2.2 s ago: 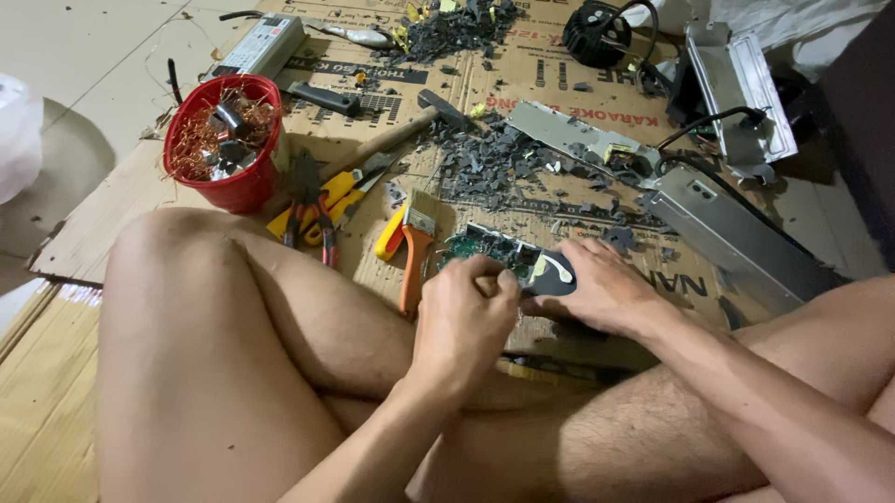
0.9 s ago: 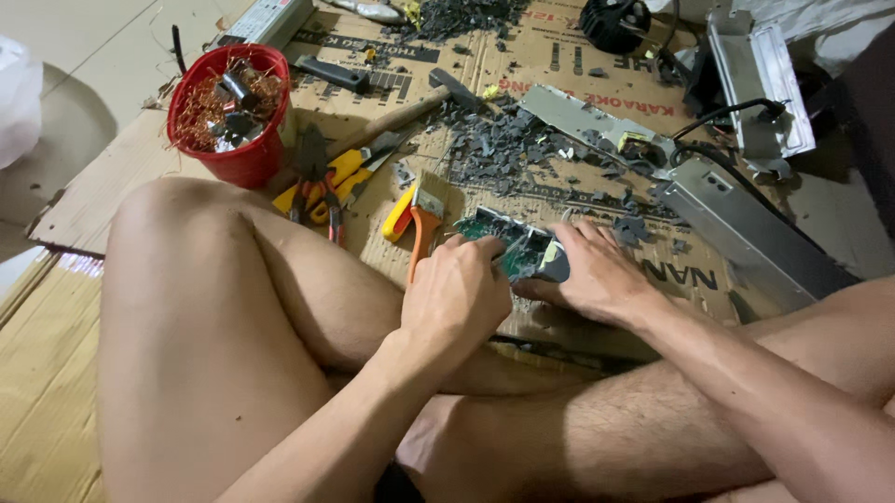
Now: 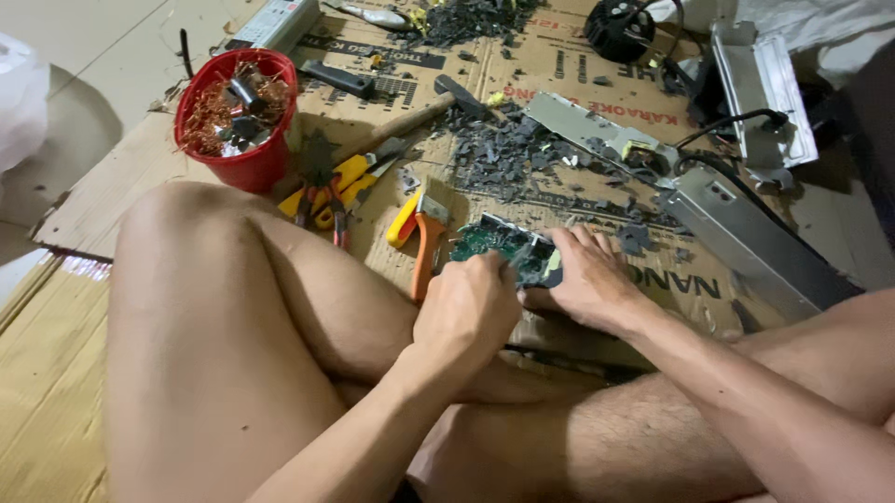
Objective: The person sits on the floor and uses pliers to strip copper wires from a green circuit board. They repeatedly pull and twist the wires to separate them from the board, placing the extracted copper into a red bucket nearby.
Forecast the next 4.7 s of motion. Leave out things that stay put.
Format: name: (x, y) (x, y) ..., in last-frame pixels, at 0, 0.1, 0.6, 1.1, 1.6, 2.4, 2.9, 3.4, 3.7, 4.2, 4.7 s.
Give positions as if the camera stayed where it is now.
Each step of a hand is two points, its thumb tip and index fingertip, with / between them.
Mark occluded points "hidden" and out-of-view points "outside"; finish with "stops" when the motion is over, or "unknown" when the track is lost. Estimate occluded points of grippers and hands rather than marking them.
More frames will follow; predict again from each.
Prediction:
green circuit board with gray potting: (517, 254) (518, 253) (523, 255) (524, 256) (521, 254) (528, 242) (527, 248) (528, 248) (526, 247) (541, 262) (562, 259)
orange-handled screwdriver: (516, 257) (514, 259) hidden hidden hidden hidden hidden hidden hidden (507, 277) (535, 273)
left hand: (503, 268)/(504, 279) (505, 268)/(505, 277) (491, 249)/(496, 262) (487, 271)/(502, 268) (490, 278)/(503, 271) (524, 268)/(527, 267) (491, 274)/(492, 286) (499, 270)/(499, 278) (514, 267)/(520, 277) (508, 282)/(512, 280) (533, 284)/(527, 280)
right hand: (525, 297)/(545, 235) (529, 297)/(548, 235) (520, 296)/(552, 240) (523, 294)/(551, 240) (526, 290)/(547, 235) (530, 289)/(543, 236) (521, 293)/(546, 234) (536, 284)/(553, 238) (534, 285)/(545, 234) (572, 314)/(589, 252) (574, 320)/(609, 270)

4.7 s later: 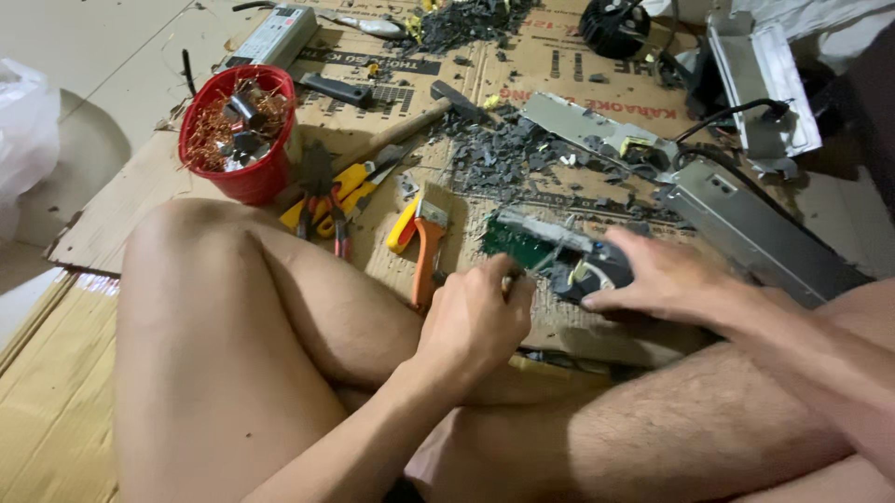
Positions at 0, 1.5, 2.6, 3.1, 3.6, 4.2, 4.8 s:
green circuit board with gray potting: (559, 258) (554, 248) (549, 247) (549, 251) (545, 256) (545, 262) (535, 288)
orange-handled screwdriver: (529, 274) (515, 271) (498, 302) stops
red and black pliers: (319, 196) (319, 196) (319, 196) (339, 169) (434, 192) (464, 202) (448, 250)
orange-handled paintbrush: (429, 238) (429, 238) (457, 255) (478, 238) stops
left hand: (527, 285)/(523, 281) (506, 284)/(505, 280) (463, 234)/(455, 216) (321, 195)/(314, 169) (409, 207)/(420, 189) (428, 201)/(449, 181) (428, 268)/(421, 252)
right hand: (574, 319)/(608, 267) (554, 296)/(595, 239) (556, 293)/(593, 235) (556, 298)/(589, 245) (549, 302)/(582, 248) (559, 301)/(573, 247) (574, 331)/(562, 253)

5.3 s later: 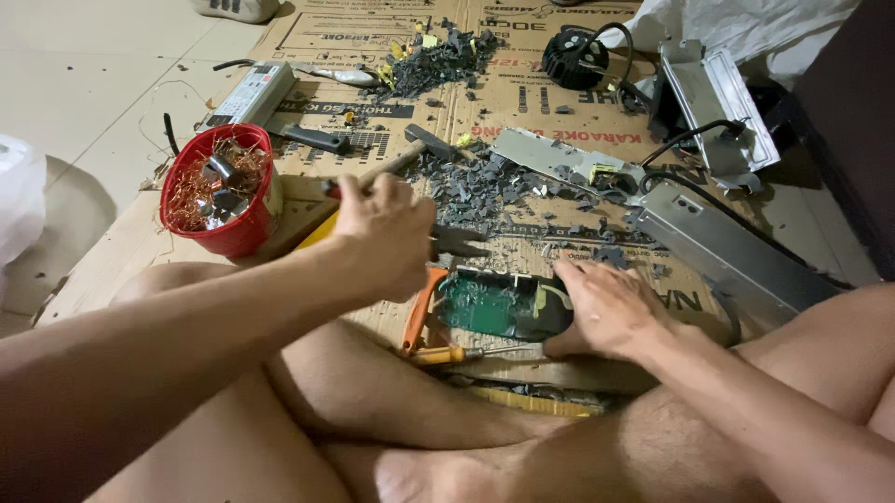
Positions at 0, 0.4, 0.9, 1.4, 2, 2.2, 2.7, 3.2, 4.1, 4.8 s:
green circuit board with gray potting: (517, 306) (523, 310) (513, 307) (513, 306) (511, 305) (505, 301) (500, 300) (507, 299) (527, 276) (519, 290)
red and black pliers: (432, 240) (499, 261) (490, 265) (473, 268) (465, 256) (463, 256) (469, 259) (460, 252) (453, 291) (444, 273)
left hand: (406, 257)/(406, 225) (470, 287)/(466, 247) (462, 271)/(454, 258) (439, 280)/(438, 271) (436, 265)/(435, 236) (432, 263)/(432, 241) (438, 271)/(428, 259) (408, 270)/(409, 256) (442, 321)/(415, 301) (421, 303)/(417, 266)
right hand: (575, 313)/(565, 285) (537, 343)/(570, 289) (534, 332)/(550, 270) (529, 338)/(546, 272) (571, 267)/(559, 248) (556, 308)/(562, 274) (545, 328)/(558, 269) (531, 333)/(540, 266) (542, 319)/(557, 291) (527, 319)/(538, 298)

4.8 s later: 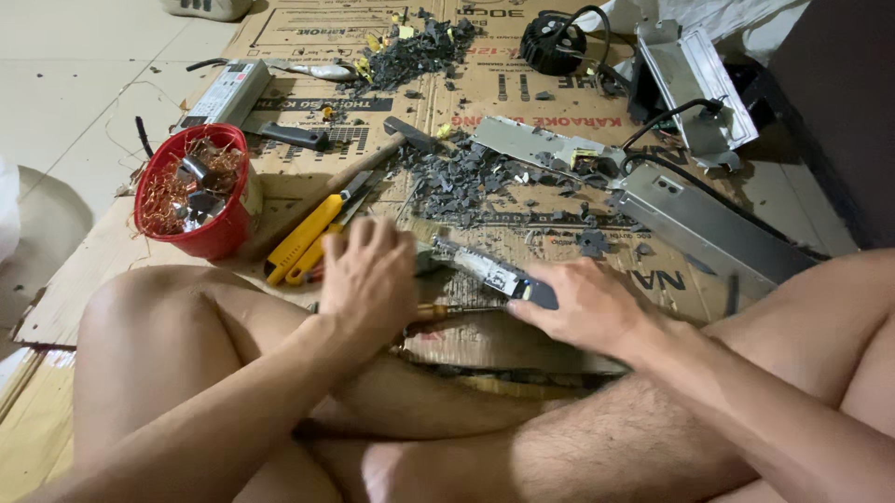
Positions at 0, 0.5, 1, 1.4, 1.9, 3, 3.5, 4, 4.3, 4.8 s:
green circuit board with gray potting: (503, 278) (517, 262) (515, 268) (511, 268) (514, 266) (530, 256) (537, 246) (538, 246) (539, 240) (537, 254)
orange-handled screwdriver: (441, 310) (435, 308) (433, 298) (459, 295) (466, 294) (492, 275) hidden hidden hidden hidden
red and black pliers: (418, 263) (380, 278) stops
left hand: (407, 297)/(401, 259) (426, 319)/(423, 302) (438, 312)/(432, 312) (453, 306)/(455, 313) (459, 304)/(458, 315) (491, 283)/(510, 276) (517, 273)/(521, 283) (512, 273)/(515, 271) stops
right hand: (512, 307)/(523, 285) (522, 311)/(555, 247) (524, 309)/(549, 248) (508, 300)/(540, 248) (510, 298)/(540, 245) (523, 261)/(555, 266) (524, 264)/(551, 272) (521, 265)/(544, 270) (510, 266)/(531, 270) (507, 276)/(524, 276)

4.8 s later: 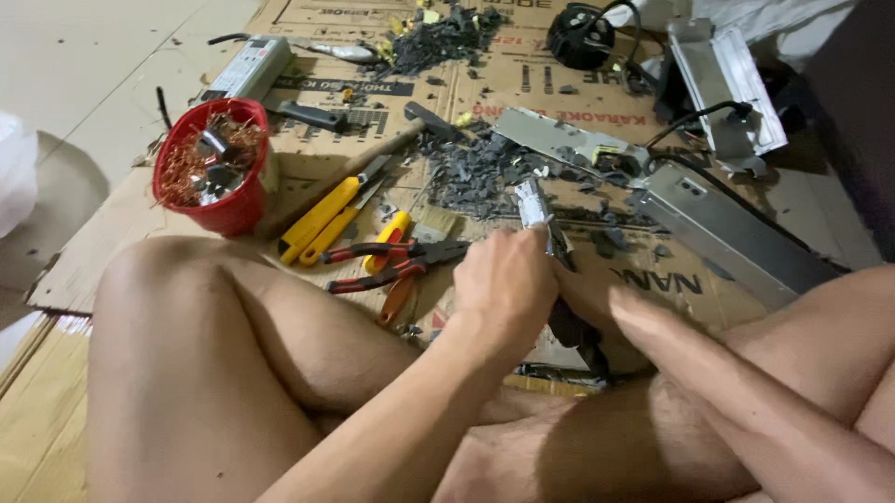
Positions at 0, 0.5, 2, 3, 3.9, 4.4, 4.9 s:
green circuit board with gray potting: (554, 249) (548, 250) (552, 254) (553, 263) (542, 272) (533, 275) (529, 272)
slim yellow utility knife: (334, 228) (334, 228) (334, 228) (347, 213) (441, 237) (448, 247) (447, 258)
left hand: (535, 265)/(537, 258) (526, 269)/(530, 264) (536, 275)/(543, 265) (364, 236)/(349, 229) (467, 227)/(456, 237) (480, 234)/(461, 248) (476, 256)/(452, 259)
right hand: (522, 269)/(538, 271) (518, 258)/(545, 268) (520, 268)/(551, 276) (543, 254)/(568, 270) (532, 277)/(544, 278) (529, 273)/(561, 268) (529, 270)/(563, 266)

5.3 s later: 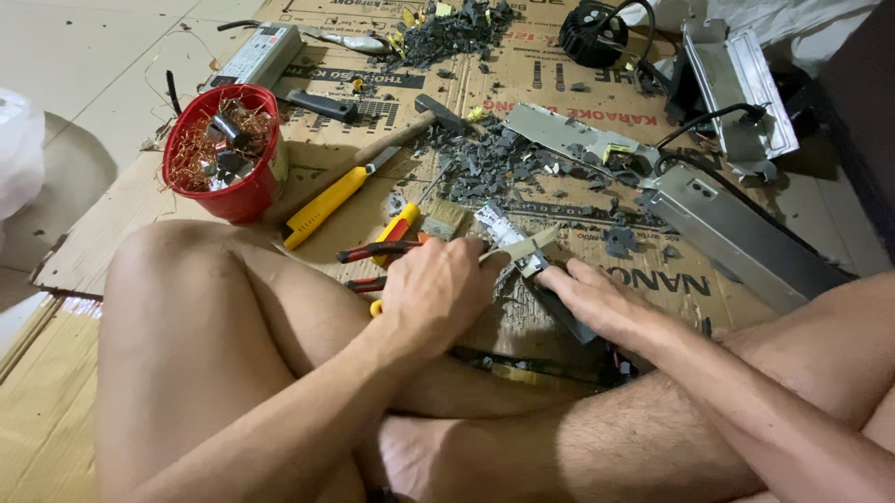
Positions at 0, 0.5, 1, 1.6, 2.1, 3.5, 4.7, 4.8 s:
green circuit board with gray potting: (534, 265) (529, 272) (524, 273) (518, 267) (515, 266) (511, 265) stops
slim yellow utility knife: (468, 265) (449, 239) (442, 248) (445, 256) (450, 265) (438, 270) (458, 281) (457, 279)
left hand: (498, 255)/(473, 271) (475, 237)/(458, 253) (464, 241)/(440, 263) (467, 249)/(442, 272) (471, 257)/(443, 277) (464, 264)/(439, 280) (475, 280)/(468, 292) (473, 280)/(469, 290)
right hand: (531, 271)/(567, 266) (529, 280)/(561, 275) (529, 299)/(555, 287) (523, 299)/(554, 287) (540, 310)/(558, 285) (536, 311)/(558, 300) (536, 300)/(559, 297) (537, 301)/(560, 298)

